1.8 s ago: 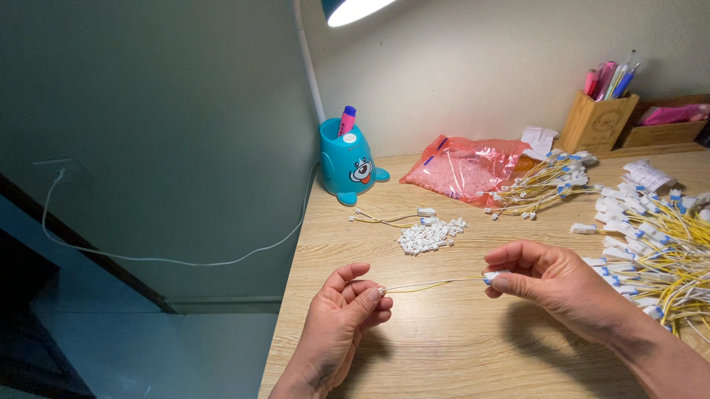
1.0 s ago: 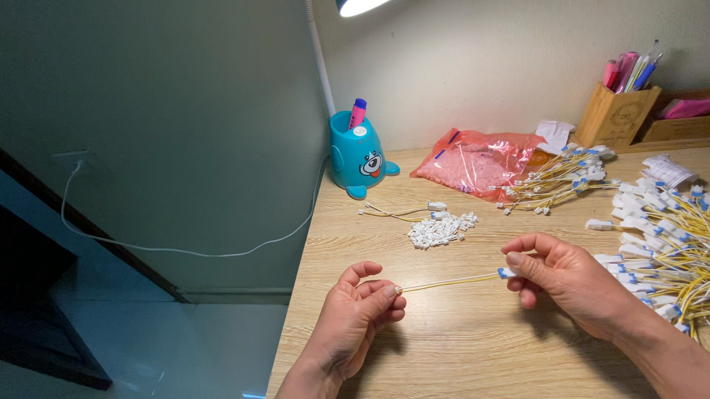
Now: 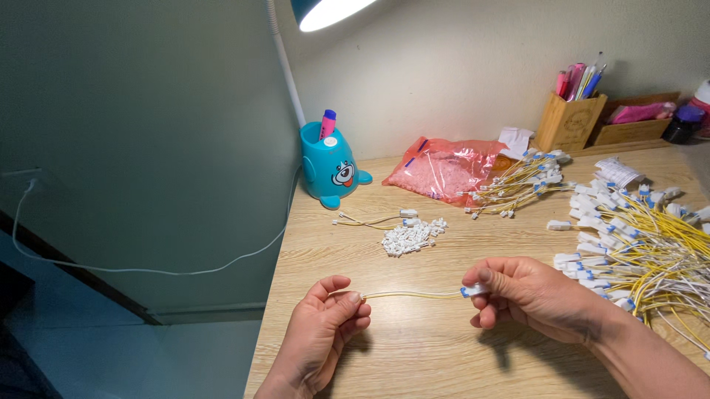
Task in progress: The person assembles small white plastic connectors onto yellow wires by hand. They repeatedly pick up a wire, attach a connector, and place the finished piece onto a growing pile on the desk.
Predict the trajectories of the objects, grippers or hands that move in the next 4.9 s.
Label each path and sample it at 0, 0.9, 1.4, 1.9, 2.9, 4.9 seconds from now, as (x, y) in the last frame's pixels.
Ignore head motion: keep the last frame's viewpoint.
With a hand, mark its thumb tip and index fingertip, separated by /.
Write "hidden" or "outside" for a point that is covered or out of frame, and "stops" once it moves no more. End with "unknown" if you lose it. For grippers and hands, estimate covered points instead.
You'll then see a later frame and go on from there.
yellow and white wire with plug: (422, 295) (421, 286) (421, 286) (419, 290) (419, 281) (416, 282)
left hand: (357, 296)/(347, 282) (364, 295)/(346, 283) (364, 295)/(343, 286) (365, 292)/(354, 282) (371, 307)/(367, 290) (456, 366)/(440, 323)
right hand: (477, 276)/(468, 288) (474, 282)/(465, 273) (473, 284)/(466, 276) (462, 287)/(459, 279) (576, 237)/(569, 229) (707, 203)/outside

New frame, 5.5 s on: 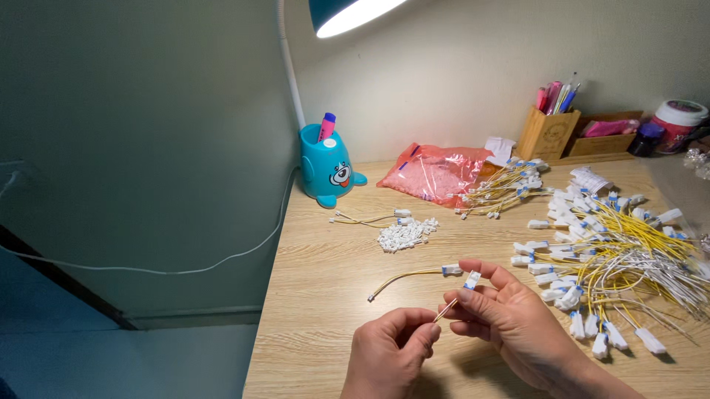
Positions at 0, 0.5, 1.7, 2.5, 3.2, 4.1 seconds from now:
left hand: (437, 329)/(438, 320) (403, 319)/(402, 325) (402, 319)/(403, 319) (386, 255)/(386, 248) (396, 245)/(395, 247) (385, 284)/(389, 280)
right hand: (461, 292)/(460, 265) (475, 310)/(479, 282) (412, 318)/(412, 323) (415, 301)/(422, 317) (417, 307)/(419, 312) (420, 299)/(420, 307)

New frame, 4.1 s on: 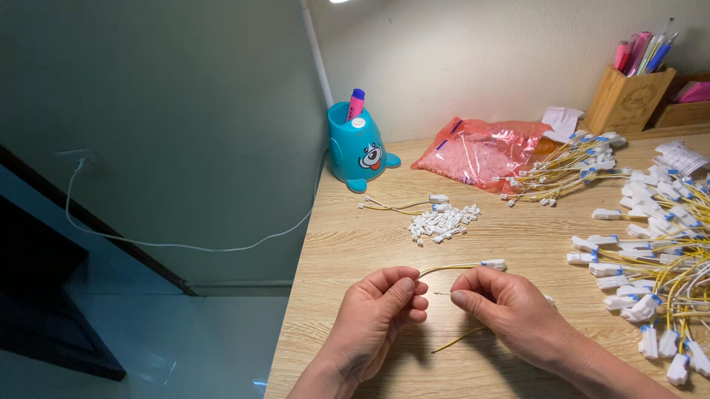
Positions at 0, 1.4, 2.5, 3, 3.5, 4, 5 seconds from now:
yellow and white wire with plug: (481, 313) (480, 317) (480, 313) (481, 313) (481, 314) (465, 311) (473, 300)
left hand: (412, 281)/(417, 276) (434, 298)/(432, 289) (435, 301)/(424, 285) (437, 302)/(426, 287) (439, 303)/(429, 289) (430, 293)/(419, 277) (428, 295)/(420, 279)
right hand: (453, 296)/(453, 304) (453, 296)/(454, 308) (451, 302)/(459, 313) (451, 304)/(453, 315) (449, 304)/(450, 314) (453, 328)/(453, 322) (452, 311)/(458, 313)

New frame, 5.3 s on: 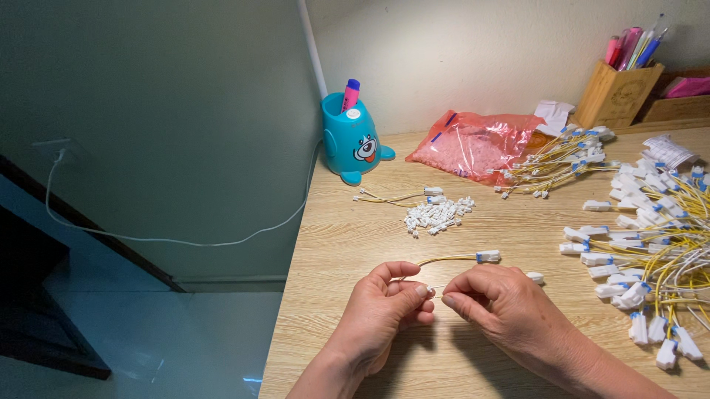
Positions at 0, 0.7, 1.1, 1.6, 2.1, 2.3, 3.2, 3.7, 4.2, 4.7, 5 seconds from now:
yellow and white wire with plug: (470, 290) (476, 293) (477, 294) (478, 293) (479, 296) (479, 297) (459, 283) (457, 275) (451, 271) (445, 280) (449, 280)
small white plastic connector: (430, 292) (432, 294) (433, 294) (436, 296) (439, 300) (440, 301) (415, 288) (404, 277) (396, 276) (399, 280) (400, 285)
left hand: (427, 289)/(417, 272) (430, 292)/(421, 277) (432, 293)/(423, 276) (434, 293)/(424, 276) (437, 297)/(426, 278) (439, 299)/(427, 279) (412, 287)/(415, 278) (408, 278)/(410, 269) (394, 274)/(401, 271) (399, 278)/(400, 274) (400, 278)/(399, 263)
right hand: (447, 299)/(449, 304) (453, 293)/(461, 306) (452, 295)/(462, 309) (457, 296)/(464, 308) (452, 302)/(463, 311) (453, 304)/(460, 312) (491, 289)/(490, 292) (504, 280)/(486, 264) (503, 277)/(500, 268) (491, 283)/(496, 272) (527, 246)/(524, 241)

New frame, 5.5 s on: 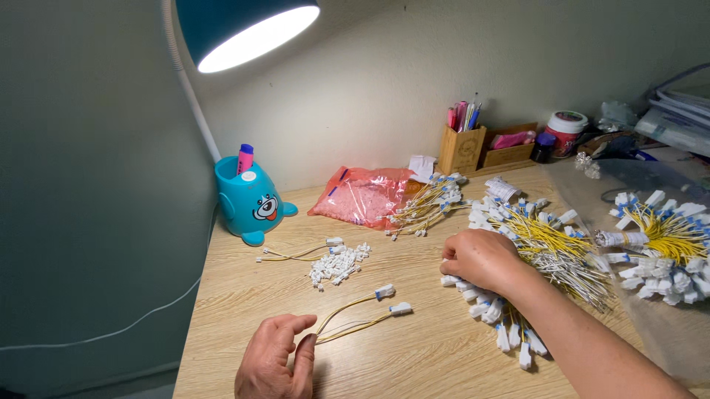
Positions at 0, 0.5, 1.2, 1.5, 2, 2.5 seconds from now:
yellow and white wire with plug: hidden (539, 203) (372, 382) (364, 382) outside (363, 395)
left hand: (310, 335)/(315, 317) (352, 343)/(340, 308) (381, 367)/(381, 365) (372, 355)/(373, 366) (377, 362)/(379, 375) (360, 379)/(365, 384)
right hand: (445, 269)/(450, 266) (560, 154)/(556, 147) (399, 318)/(390, 318) (404, 320)/(392, 314) (394, 338)/(382, 332) (388, 347)/(378, 335)

